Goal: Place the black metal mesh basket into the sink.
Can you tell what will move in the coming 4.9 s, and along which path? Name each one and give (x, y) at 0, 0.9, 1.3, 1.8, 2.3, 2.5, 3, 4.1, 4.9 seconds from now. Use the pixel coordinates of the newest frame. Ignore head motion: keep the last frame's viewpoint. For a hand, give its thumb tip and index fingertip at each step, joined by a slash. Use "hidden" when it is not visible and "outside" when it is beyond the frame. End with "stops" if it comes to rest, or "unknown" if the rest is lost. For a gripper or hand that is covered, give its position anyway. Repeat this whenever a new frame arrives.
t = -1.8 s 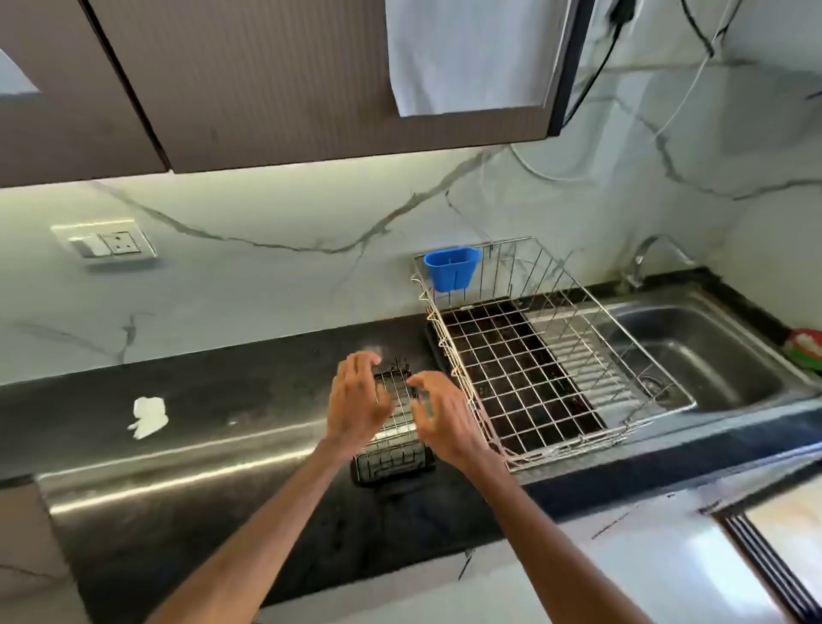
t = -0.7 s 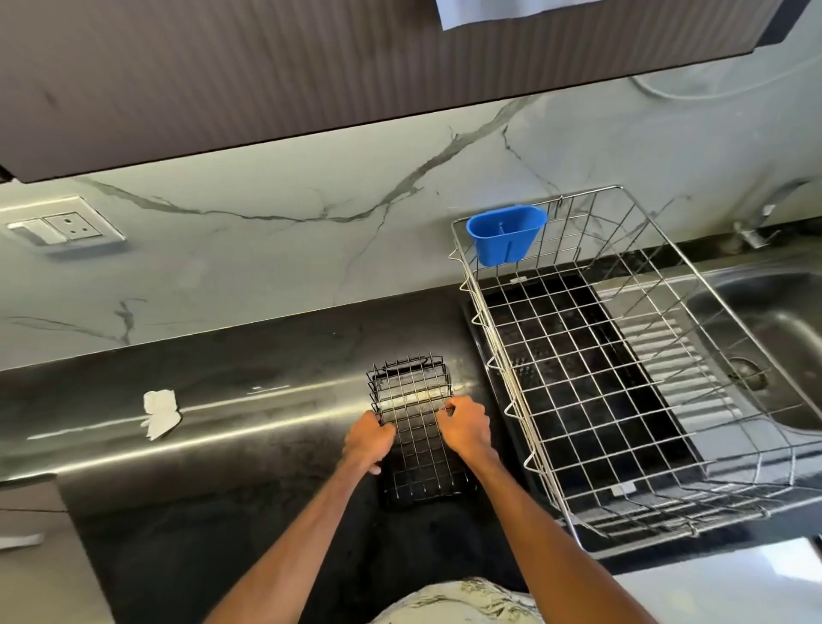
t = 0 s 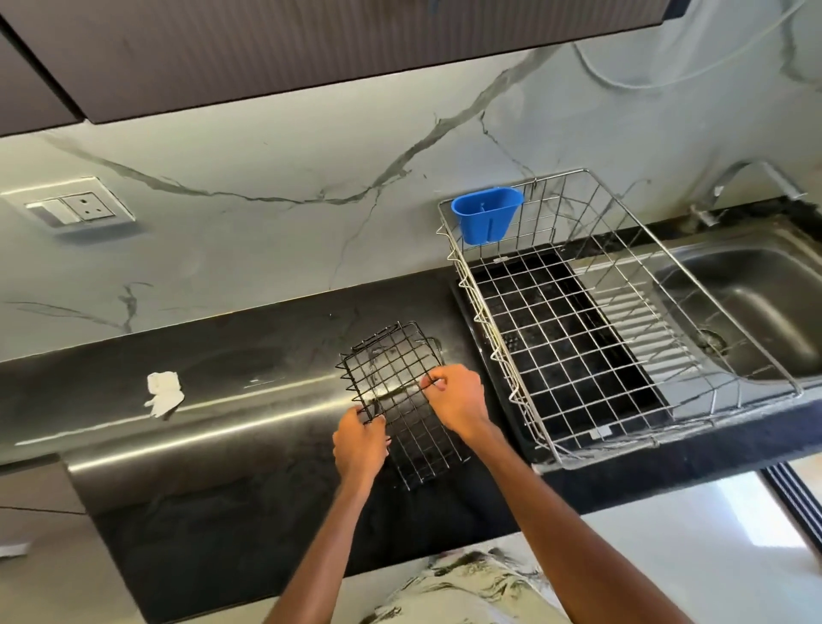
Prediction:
black wire mesh basket: (405, 403) (593, 493) outside outside outside outside outside outside (803, 288)
left hand: (378, 417)/(355, 404) (528, 515)/(509, 450) outside outside outside outside outside/(816, 273) outside/(787, 286) (715, 237)/(730, 210)
right hand: (431, 389)/(422, 383) (657, 507)/(639, 472) outside outside outside outside outside outside outside/(816, 271)

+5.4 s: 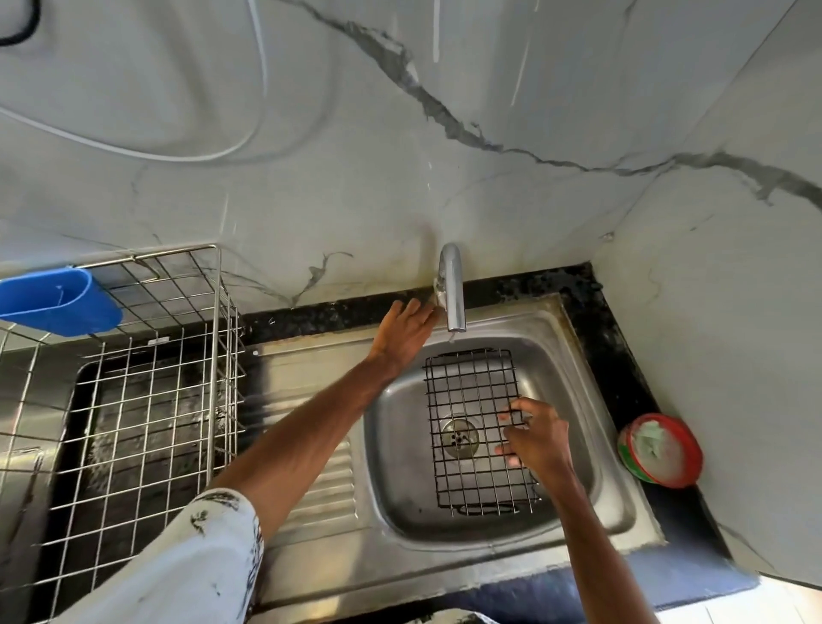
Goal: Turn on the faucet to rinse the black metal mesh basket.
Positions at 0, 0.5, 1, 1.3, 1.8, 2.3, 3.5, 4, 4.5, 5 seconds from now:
black wire mesh basket: (479, 431) (484, 417) (483, 404) (463, 398) (442, 386) (441, 390) (426, 396) (433, 404) (428, 390) (419, 393)
left hand: (411, 337)/(436, 306) (440, 357)/(430, 379) (453, 376)/(435, 371) (448, 374)/(434, 367) (444, 361)/(430, 354) (440, 368)/(413, 358) (438, 364)/(410, 360) (424, 382)/(409, 367) (427, 364)/(406, 363) (425, 352)/(406, 365)
right hand: (509, 431)/(501, 411) (513, 430)/(513, 408) (511, 425)/(511, 404) (519, 378)/(520, 363) (445, 353)/(435, 340) (420, 365)/(425, 338) (439, 349)/(436, 334) (395, 356)/(406, 335) (405, 381)/(411, 342) (420, 376)/(425, 340)

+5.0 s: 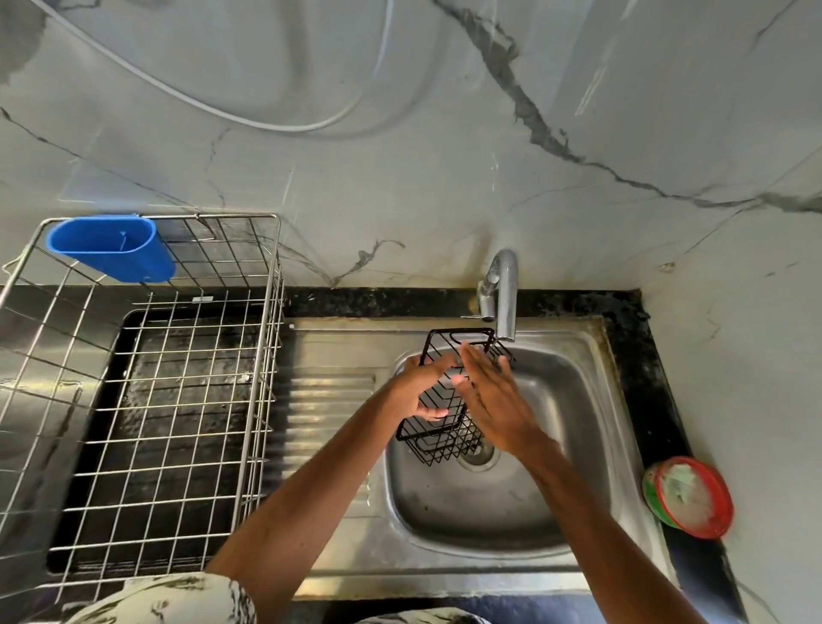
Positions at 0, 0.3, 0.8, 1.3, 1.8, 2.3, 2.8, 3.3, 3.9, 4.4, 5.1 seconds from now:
black wire mesh basket: (452, 395) (449, 397) (449, 395) (456, 386) (496, 370) (500, 374) (493, 390) (489, 386) (474, 383) (460, 383) (467, 380)
left hand: (465, 355)/(442, 365) (456, 373)/(433, 363) (440, 377)/(423, 372) (414, 378)/(414, 380) (487, 352)/(455, 357) (488, 369)/(448, 368) (465, 371)/(439, 382) (459, 365)/(438, 379) (448, 359)/(423, 381) (431, 373)/(421, 392) (436, 354)/(423, 382)
right hand: (459, 379)/(466, 343) (470, 369)/(483, 339) (475, 358)/(491, 340) (466, 359)/(477, 366) (465, 371)/(494, 363) (460, 378)/(496, 357) (454, 373)/(472, 334) (454, 374)/(467, 338) (439, 378)/(452, 338) (475, 361)/(491, 337) (431, 366)/(449, 330)

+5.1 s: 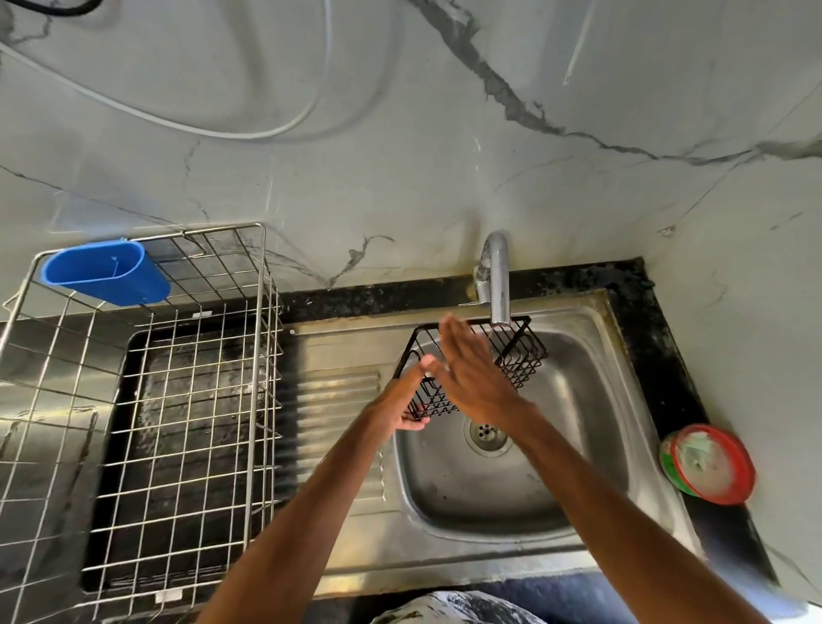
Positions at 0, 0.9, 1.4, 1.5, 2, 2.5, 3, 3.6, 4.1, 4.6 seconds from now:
black wire mesh basket: (469, 368) (478, 363) (472, 367) (465, 366) (460, 372) (460, 372) (457, 376) (451, 376) (446, 366) (458, 364)
left hand: (434, 346)/(426, 374) (462, 337)/(451, 356) (445, 336)/(433, 366) (448, 349)/(432, 369) (436, 358)/(426, 376) (440, 365)/(432, 380) (435, 379)/(429, 389) (426, 387)/(420, 393) (404, 381)/(403, 402) (376, 371)/(381, 373)
right hand: (429, 359)/(445, 320) (460, 371)/(471, 329) (457, 369)/(470, 327) (480, 359)/(492, 326) (444, 351)/(450, 321) (440, 360)/(446, 324) (443, 367)/(457, 332) (496, 336)/(507, 329) (497, 349)/(512, 319) (493, 335)/(531, 306)

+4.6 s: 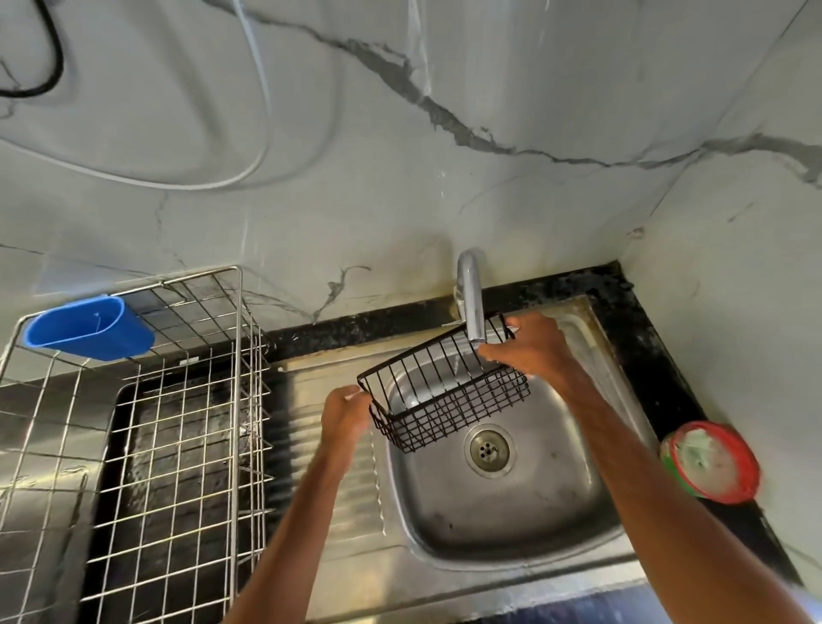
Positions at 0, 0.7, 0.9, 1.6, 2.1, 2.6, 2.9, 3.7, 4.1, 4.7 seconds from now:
black wire mesh basket: (444, 385) (475, 396) (475, 399) (462, 399) (463, 411) (461, 405) (454, 408) stops
left hand: (364, 401)/(369, 401) (487, 367)/(433, 376) (479, 375)/(432, 388) (458, 385)/(451, 379) (456, 395)/(449, 385) (457, 383)/(447, 376) (452, 391)/(442, 386) (447, 391)/(437, 391) (438, 406)/(439, 407) (435, 406)/(433, 403)
right hand: (474, 352)/(510, 319) (453, 379)/(495, 334) (447, 386)/(490, 336) (454, 378)/(472, 340) (458, 375)/(473, 339) (438, 380)/(439, 338) (457, 367)/(462, 341) (445, 366)/(461, 336) (471, 337)/(478, 337) (468, 346)/(468, 352)

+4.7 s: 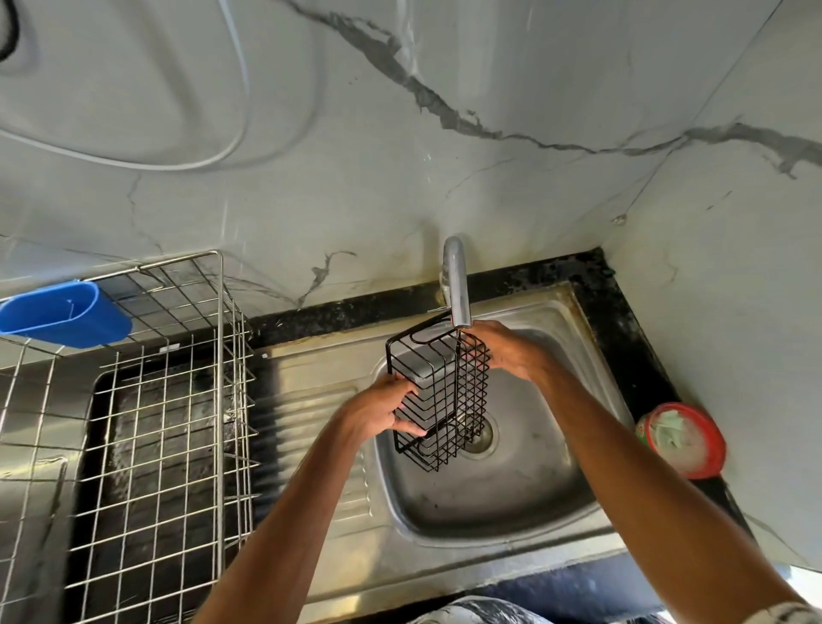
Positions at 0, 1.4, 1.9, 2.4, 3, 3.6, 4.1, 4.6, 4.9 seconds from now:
black wire mesh basket: (438, 391) (467, 365) (459, 367) (453, 360) (445, 368) (456, 375) (475, 392) stops
left hand: (421, 391)/(419, 388) (432, 377)/(427, 367) (424, 380)/(406, 370) (421, 368)/(405, 370) (408, 380)/(395, 377) (418, 356)/(404, 366) (427, 321)/(407, 340) (439, 384)/(426, 360) (442, 369)/(430, 370)
right hand: (453, 332)/(454, 337) (432, 360)/(462, 350) (461, 349)/(473, 311) (439, 378)/(443, 330) (465, 341)/(463, 321) (477, 397)/(475, 318) (493, 400)/(498, 367) (493, 396)/(506, 378) (487, 392)/(502, 379)

